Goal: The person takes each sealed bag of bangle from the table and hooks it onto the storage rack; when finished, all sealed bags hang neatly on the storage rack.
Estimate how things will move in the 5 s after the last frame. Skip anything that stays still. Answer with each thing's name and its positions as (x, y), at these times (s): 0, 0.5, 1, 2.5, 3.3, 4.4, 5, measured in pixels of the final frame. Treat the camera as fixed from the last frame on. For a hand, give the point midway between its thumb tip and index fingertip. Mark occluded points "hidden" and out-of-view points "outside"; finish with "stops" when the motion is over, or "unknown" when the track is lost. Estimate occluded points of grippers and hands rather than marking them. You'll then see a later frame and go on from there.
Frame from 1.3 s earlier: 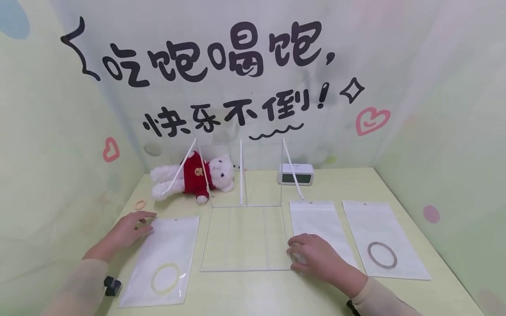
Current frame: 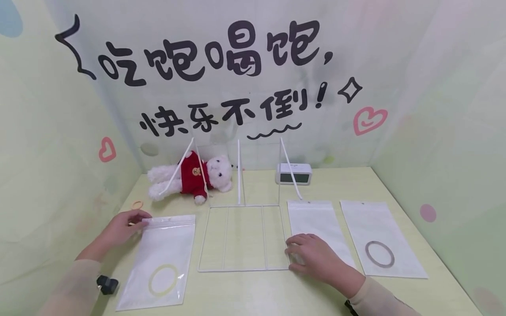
sealed bag with yellow bangle: (159, 262) (158, 261) (159, 256) (155, 229) (165, 214) (183, 193) (183, 193)
left hand: (148, 221) (144, 220) (135, 215) (112, 197) (130, 180) (130, 172) (177, 226)

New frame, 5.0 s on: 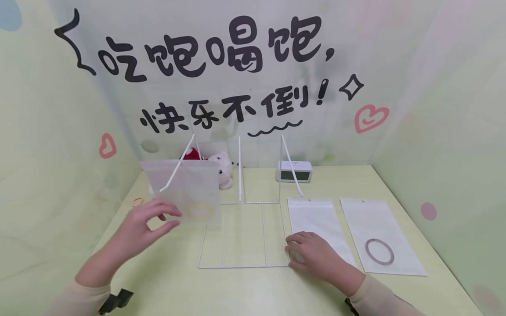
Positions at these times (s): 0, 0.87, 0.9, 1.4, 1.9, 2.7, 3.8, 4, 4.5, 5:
left hand: (177, 223) (202, 262) stops
right hand: (290, 258) (291, 258) (291, 258) (296, 250) (315, 217) (330, 203) (335, 204) (335, 204) (338, 201) (339, 198)

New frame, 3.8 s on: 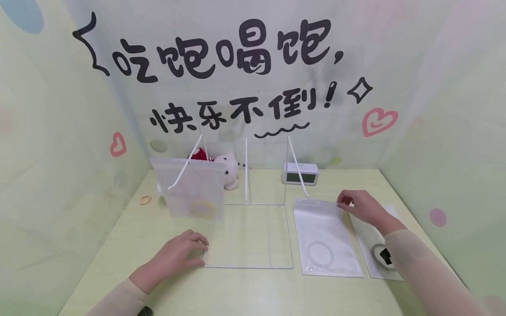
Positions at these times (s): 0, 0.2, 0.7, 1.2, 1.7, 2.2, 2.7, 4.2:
sealed bag with white bangle: (325, 236) (325, 236) (327, 235) (324, 232) (318, 234) (307, 230) (288, 225) (273, 201)
right hand: (341, 206) (341, 207) (344, 204) (346, 200) (336, 207) (326, 200) (302, 201) (277, 169)

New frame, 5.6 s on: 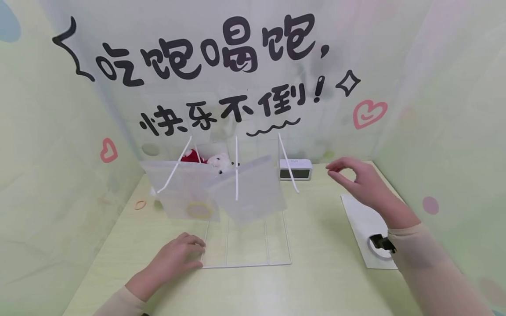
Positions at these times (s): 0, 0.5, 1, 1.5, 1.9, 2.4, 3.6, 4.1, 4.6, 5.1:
sealed bag with brown bangle: (375, 232) (375, 232) (375, 232) (375, 232) (375, 232) (387, 235) (395, 239) hidden hidden (370, 233)
right hand: (330, 172) (367, 188) (380, 195) (385, 200) (386, 199) (385, 200) (390, 194) (391, 190) (389, 194) (379, 195)

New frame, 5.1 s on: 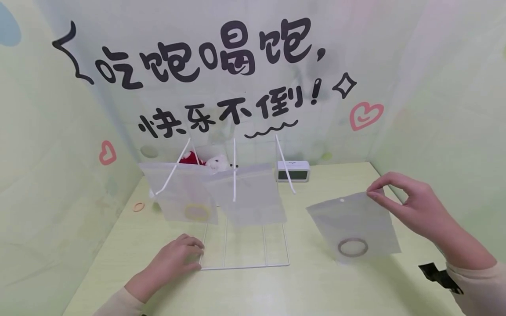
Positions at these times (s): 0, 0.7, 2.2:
sealed bag with brown bangle: (353, 226) (324, 221) (308, 205)
right hand: (374, 195) (343, 194) (321, 175)

